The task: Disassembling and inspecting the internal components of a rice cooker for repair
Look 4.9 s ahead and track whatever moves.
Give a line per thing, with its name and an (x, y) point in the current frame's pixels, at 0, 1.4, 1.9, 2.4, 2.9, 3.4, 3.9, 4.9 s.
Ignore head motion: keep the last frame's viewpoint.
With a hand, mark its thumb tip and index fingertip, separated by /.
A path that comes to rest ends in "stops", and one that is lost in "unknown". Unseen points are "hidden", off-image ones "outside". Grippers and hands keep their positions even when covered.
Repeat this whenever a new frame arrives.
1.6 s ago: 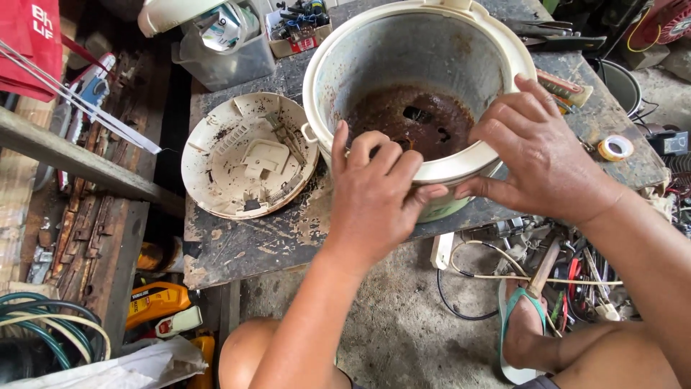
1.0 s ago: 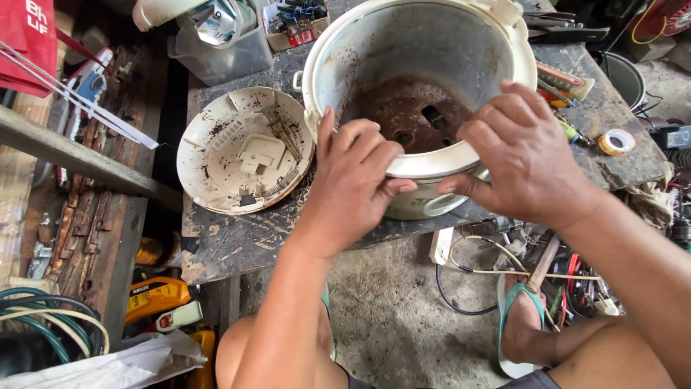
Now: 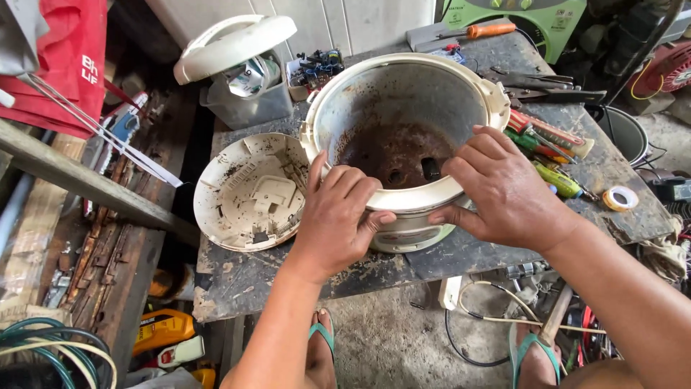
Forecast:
green and white rice cooker body: (402, 140) (412, 147) (399, 153) (400, 152) (401, 144) (387, 149) (380, 147) (379, 143)
screwdriver with American flag handle: (531, 130) (524, 123) (636, 113) (522, 201) (503, 207) (572, 167) (520, 175) outside
left hand: (396, 215)/(376, 197) (422, 222)/(408, 187) (419, 234)/(394, 199) (422, 224)/(403, 196) (442, 214)/(425, 188) (399, 216)/(395, 199) (403, 209)/(407, 187) (435, 204)/(409, 189)
right hand: (428, 222)/(447, 175) (534, 142)/(539, 132) (611, 162)/(611, 167) (528, 238)/(541, 233) (508, 244)/(534, 237) (564, 213)/(569, 226) (520, 218)/(529, 209) outside/(654, 223)

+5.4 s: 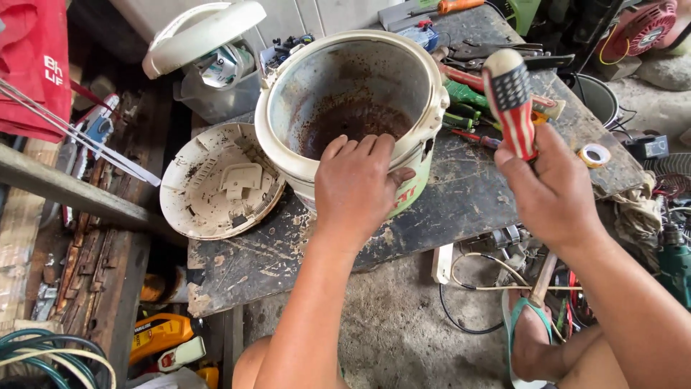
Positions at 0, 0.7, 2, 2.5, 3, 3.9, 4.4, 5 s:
green and white rice cooker body: (352, 113) (366, 110) (365, 108) (364, 110) (359, 110) (363, 112) (362, 109) (368, 110)
screwdriver with American flag handle: (512, 108) (468, 134) (460, 151) (660, 182) (522, 94) (500, 117) (467, 129) (491, 113)
left hand: (415, 171)/(389, 154) (428, 189)/(408, 126) (403, 173)/(392, 167) (403, 173)/(391, 167) (398, 168)/(385, 165) (375, 194)/(371, 160) (409, 166)/(406, 149) (436, 165)/(416, 149)
right hand: (501, 152)/(508, 160) (473, 170)/(481, 160) (468, 195)/(486, 186) (645, 199)/(635, 184) (525, 165)/(516, 156) (499, 168)/(509, 175) (475, 169)/(497, 168) (500, 154)/(514, 158)

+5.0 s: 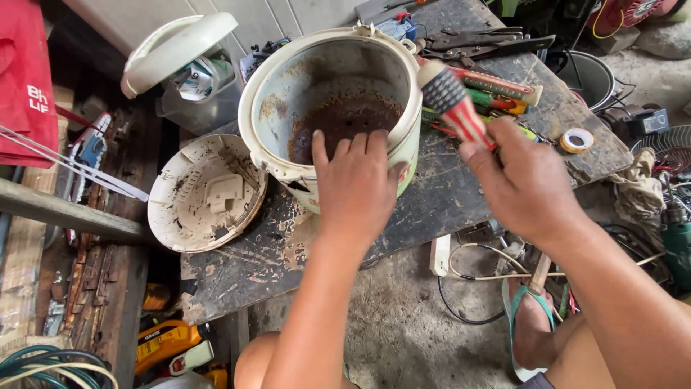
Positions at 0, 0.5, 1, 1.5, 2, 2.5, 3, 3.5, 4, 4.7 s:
green and white rice cooker body: (331, 113) (338, 111) (337, 116) (334, 114) (331, 117) (339, 118) (329, 127) (338, 123) (351, 130) (363, 128)
screwdriver with American flag handle: (456, 106) (666, 115) (579, 46) (460, 102) (450, 104) (439, 112) (459, 120) (434, 134) (450, 143) (472, 88)
left hand: (404, 163)/(383, 149) (390, 156)/(377, 159) (354, 178)/(360, 174) (376, 166)/(369, 164) (364, 176)/(370, 151) (371, 175)/(361, 162) (361, 182)/(329, 169) (305, 188)/(288, 150) (381, 200)/(357, 161) (314, 188)/(329, 148)
right hand: (467, 148)/(483, 150) (687, 136)/(657, 86) (558, 111)/(539, 121) (470, 140)/(490, 144) (458, 142)/(482, 142) (449, 151)/(467, 144) (460, 164)/(475, 162) (440, 174)/(459, 171) (446, 187)/(463, 184) (471, 128)/(492, 133)

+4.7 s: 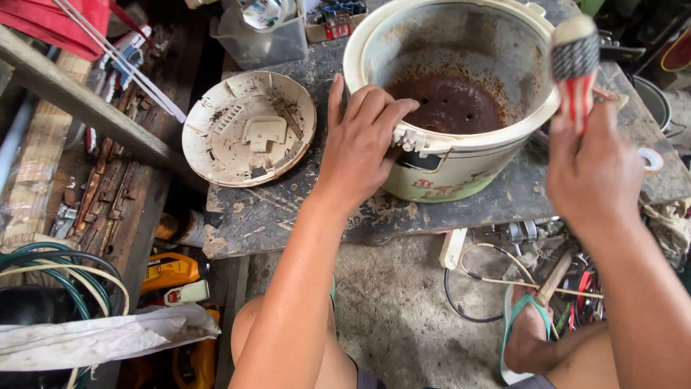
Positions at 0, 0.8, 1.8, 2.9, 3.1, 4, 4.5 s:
green and white rice cooker body: (453, 92) (451, 89) (447, 80) (450, 77) (451, 81) (416, 90) (428, 89)
screwdriver with American flag handle: (575, 76) (547, 122) (532, 143) (486, 145) (487, 148) (375, 82) (365, 11)
left hand: (377, 147)/(412, 105) (426, 166)/(423, 118) (468, 158)/(443, 116) (434, 146)/(436, 120) (393, 114)/(381, 61) (392, 127)/(325, 107) (399, 133)/(343, 77)
right hand: (561, 118)/(579, 130) (535, 165)/(551, 172) (531, 186)/(547, 181) (490, 183)/(512, 178) (493, 189)/(511, 185) (415, 74)/(440, 45) (400, 19)/(425, 8)

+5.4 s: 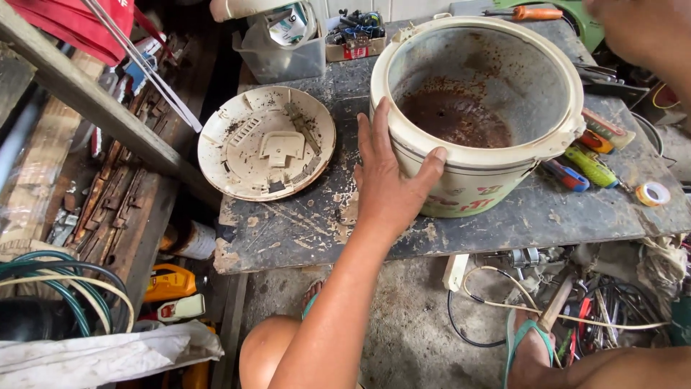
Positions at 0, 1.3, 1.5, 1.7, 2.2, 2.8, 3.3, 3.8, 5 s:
green and white rice cooker body: (475, 110) (479, 108) (478, 106) (480, 99) (446, 74) (426, 68) (464, 82) (434, 81) (424, 106)
screwdriver with American flag handle: hidden (582, 128) (581, 126) (568, 136) (564, 134) (572, 134) stops
thin black wire: hidden hidden hidden hidden hidden hidden hidden (474, 165) (417, 222)
left hand: (441, 153)/(382, 99) (480, 176)/(452, 154) (477, 167)/(455, 145) (465, 143)/(448, 121) (337, 52)/(324, 37) (318, 54)/(325, 56) (327, 64)/(330, 69) (311, 71)/(320, 75) (329, 74)/(347, 72)
right hand: (593, 4)/(617, 17) (585, 145)/(604, 142) (584, 147)/(601, 133) (573, 156)/(588, 137) (574, 160)/(587, 138) (448, 230)/(440, 199) (459, 192)/(455, 196) (473, 173)/(472, 174) (432, 243)/(439, 248)

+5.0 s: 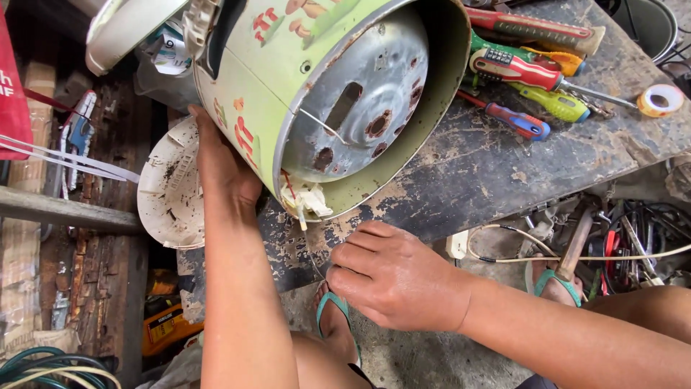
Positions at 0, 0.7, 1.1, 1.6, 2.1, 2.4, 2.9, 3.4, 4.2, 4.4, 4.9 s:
green and white rice cooker body: (329, 97) (331, 91) (331, 91) (332, 93) (336, 94) (332, 93) (344, 99) (344, 103) (336, 101) (330, 102) (333, 118)
thin black wire: (313, 260) (324, 199) (359, 176) (358, 159) (370, 170) (370, 184) (369, 234) (384, 204) hidden hidden hidden
left hand: (192, 109)/(230, 89) (184, 86)/(227, 90) (183, 90)/(229, 93) (180, 99)/(226, 95) (182, 98)/(226, 98) (182, 98)/(228, 109) (203, 104)/(228, 114) (207, 110)/(227, 113) (200, 111)/(225, 112) (194, 115)/(224, 113) (244, 168)/(211, 102)
right hand: (331, 283)/(348, 281) (342, 212)/(345, 210) (382, 172)/(382, 185) (376, 159)/(373, 163) (370, 179)/(370, 181) (376, 194)/(375, 193) (381, 240)/(391, 240) (394, 214)/(399, 224) (321, 197)/(329, 181) (321, 179)/(337, 161) (324, 207)/(335, 212)

